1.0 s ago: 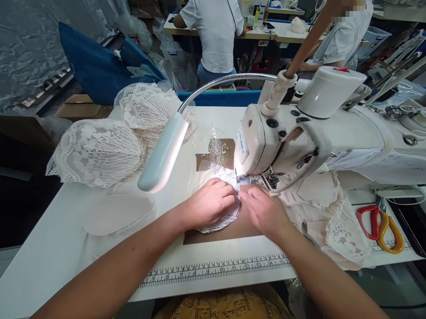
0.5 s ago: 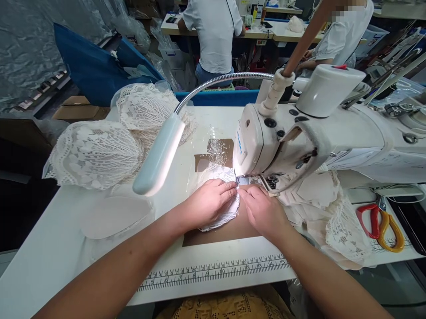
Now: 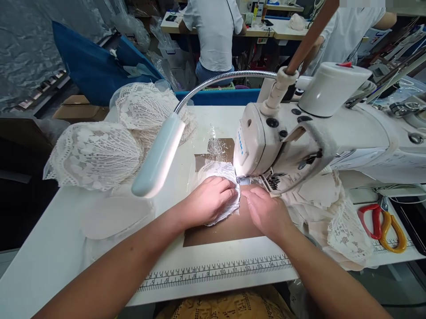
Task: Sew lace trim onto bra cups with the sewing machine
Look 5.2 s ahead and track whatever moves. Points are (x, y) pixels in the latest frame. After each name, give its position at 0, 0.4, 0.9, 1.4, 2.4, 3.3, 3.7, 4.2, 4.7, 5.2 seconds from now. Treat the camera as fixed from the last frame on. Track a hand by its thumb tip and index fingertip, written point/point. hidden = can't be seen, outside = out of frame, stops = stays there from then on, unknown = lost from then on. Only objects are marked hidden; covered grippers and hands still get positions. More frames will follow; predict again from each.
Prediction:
bra cup with lace trim: (220, 191) (220, 188) (219, 187) (218, 185) (218, 182) (215, 178) (215, 178) stops
left hand: (231, 200)/(236, 196) (229, 198)/(234, 196) (229, 197)/(236, 195) (228, 200)/(236, 194) (228, 196)/(239, 188) (230, 204)/(238, 195) (230, 203)/(240, 192) (233, 201)/(238, 187) (231, 200)/(237, 191) (232, 198)/(235, 187)

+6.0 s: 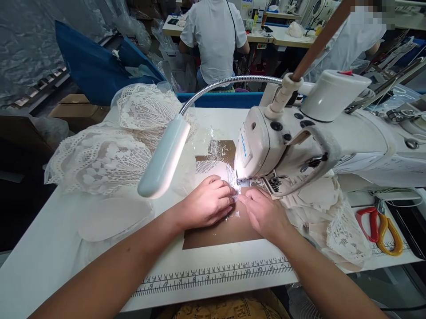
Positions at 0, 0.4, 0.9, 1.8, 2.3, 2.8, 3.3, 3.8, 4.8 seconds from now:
bra cup with lace trim: (214, 177) (215, 176) (213, 168) (199, 166) stops
bra cup with lace trim: (114, 219) (114, 219) (114, 219) (114, 219) (114, 219) (114, 219) (114, 219) (218, 228) (224, 219)
stack of white lace pieces: (99, 159) (99, 159) (99, 159) (86, 171) (79, 172) (85, 158) (88, 148) stops
left hand: (234, 207)/(237, 205) (232, 204)/(240, 199) (227, 189)/(232, 183) (105, 170)/(79, 145) (65, 159)/(54, 168) (58, 124)/(64, 129) (71, 197)/(67, 199) (205, 230)/(209, 209) (234, 210)/(237, 193)
right hand: (250, 203)/(237, 196) (250, 202)/(237, 193) (247, 200)/(236, 190) (242, 207)/(234, 197) (243, 204)/(234, 194) (242, 204)/(232, 196) (244, 204)/(236, 195) (251, 207)/(241, 203) (243, 206)/(239, 195)

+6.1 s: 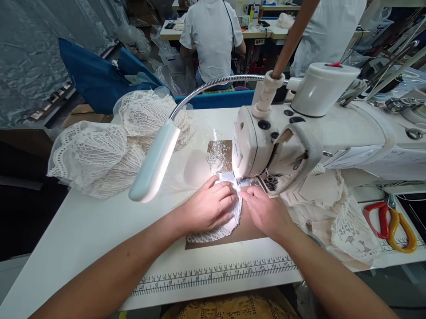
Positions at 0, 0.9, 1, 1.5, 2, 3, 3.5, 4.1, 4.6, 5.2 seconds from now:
bra cup with lace trim: (216, 211) (218, 207) (218, 208) (218, 207) (219, 202) (217, 188) stops
left hand: (233, 213)/(239, 201) (232, 206)/(242, 198) (231, 206)/(241, 199) (230, 205)/(241, 196) (232, 201)/(241, 192) (228, 205)/(235, 191) (228, 199)/(225, 201) (232, 200)/(229, 199) (229, 195)/(226, 200) (229, 207)/(238, 198)
right hand: (254, 201)/(240, 193) (252, 199)/(241, 189) (252, 201)/(240, 190) (252, 199)/(238, 189) (252, 198)/(240, 190) (252, 199)/(237, 189) (252, 204)/(236, 196) (251, 206)/(236, 202) stops

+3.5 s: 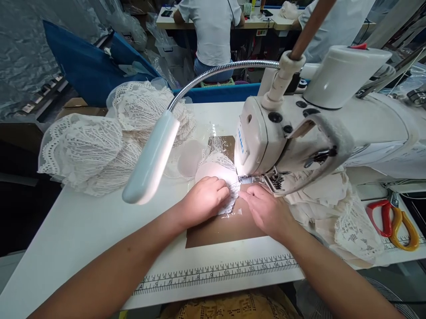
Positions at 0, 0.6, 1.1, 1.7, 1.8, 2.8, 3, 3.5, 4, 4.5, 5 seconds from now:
bra cup with lace trim: (218, 182) (219, 184) (219, 184) (218, 184) (218, 183) (216, 178) (216, 178) (217, 176) (216, 174) (214, 171) (211, 170)
left hand: (229, 196)/(226, 199) (233, 198)/(230, 196) (231, 193)/(227, 198) (231, 205)/(240, 195) (231, 203)/(240, 192) (231, 207)/(237, 197) (231, 207)/(237, 197) (232, 201)/(238, 190) (233, 199)/(240, 188) (230, 192)/(239, 188) (232, 191)/(236, 181)
right hand: (253, 201)/(237, 194) (253, 204)/(237, 200) (252, 204)/(238, 200) (254, 203)/(238, 198) (254, 202)/(239, 197) (247, 212)/(237, 207) (248, 211)/(239, 205) (252, 210)/(240, 207) (253, 207)/(240, 199) (254, 197)/(241, 187) (253, 197)/(240, 188)

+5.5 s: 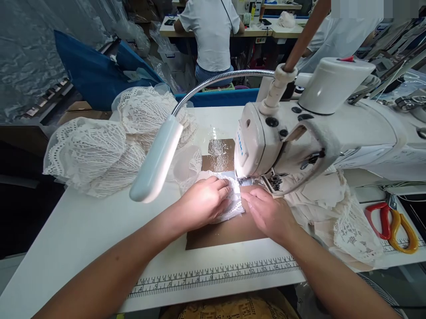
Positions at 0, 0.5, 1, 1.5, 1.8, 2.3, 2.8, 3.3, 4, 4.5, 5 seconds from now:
bra cup with lace trim: (216, 197) (216, 196) (216, 194) (213, 188) (212, 185) (209, 178) (212, 176) (214, 208) (216, 220) (216, 234) (217, 233)
small metal thread snips: hidden hidden hidden hidden hidden hidden hidden (282, 231) (292, 236) (248, 206) (257, 207)
left hand: (232, 202)/(232, 194) (238, 204)/(240, 191) (238, 207)/(240, 193) (234, 201)/(238, 188) (236, 201)/(238, 193) (230, 190)/(233, 183) (230, 192)/(230, 174) (225, 230)/(234, 228) (225, 203)/(226, 175) (229, 208)/(225, 209) (227, 204)/(229, 205)
right hand: (254, 201)/(241, 194) (252, 210)/(241, 207) (253, 209)/(241, 203) (254, 207)/(241, 199) (254, 208)/(240, 201) (248, 201)/(238, 190) (251, 207)/(241, 197) (300, 244)/(280, 226) (293, 244)/(280, 235) (238, 209)/(246, 220) (242, 211)/(241, 199)

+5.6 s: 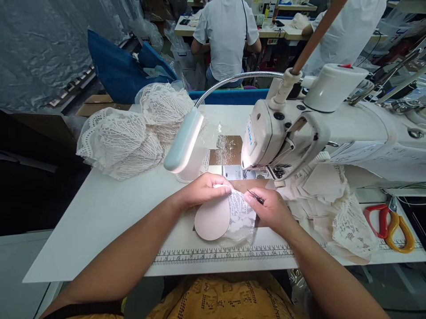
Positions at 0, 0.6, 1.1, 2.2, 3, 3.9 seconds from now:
bra cup with lace trim: (224, 215) (228, 206) (231, 199) (225, 186) (223, 175) (226, 210)
small metal thread snips: (256, 197) (258, 197) (250, 198) (248, 205) (247, 206) (255, 194)
left hand: (232, 190)/(233, 193) (227, 182)/(233, 172) (238, 190)/(241, 185) (238, 191)/(245, 187) (237, 193)/(246, 184) (232, 230)/(237, 203)
right hand: (248, 195)/(250, 206) (259, 198)/(249, 198) (260, 201)/(243, 187) (261, 204)/(245, 193) (255, 202)/(243, 192) (247, 194)/(241, 182)

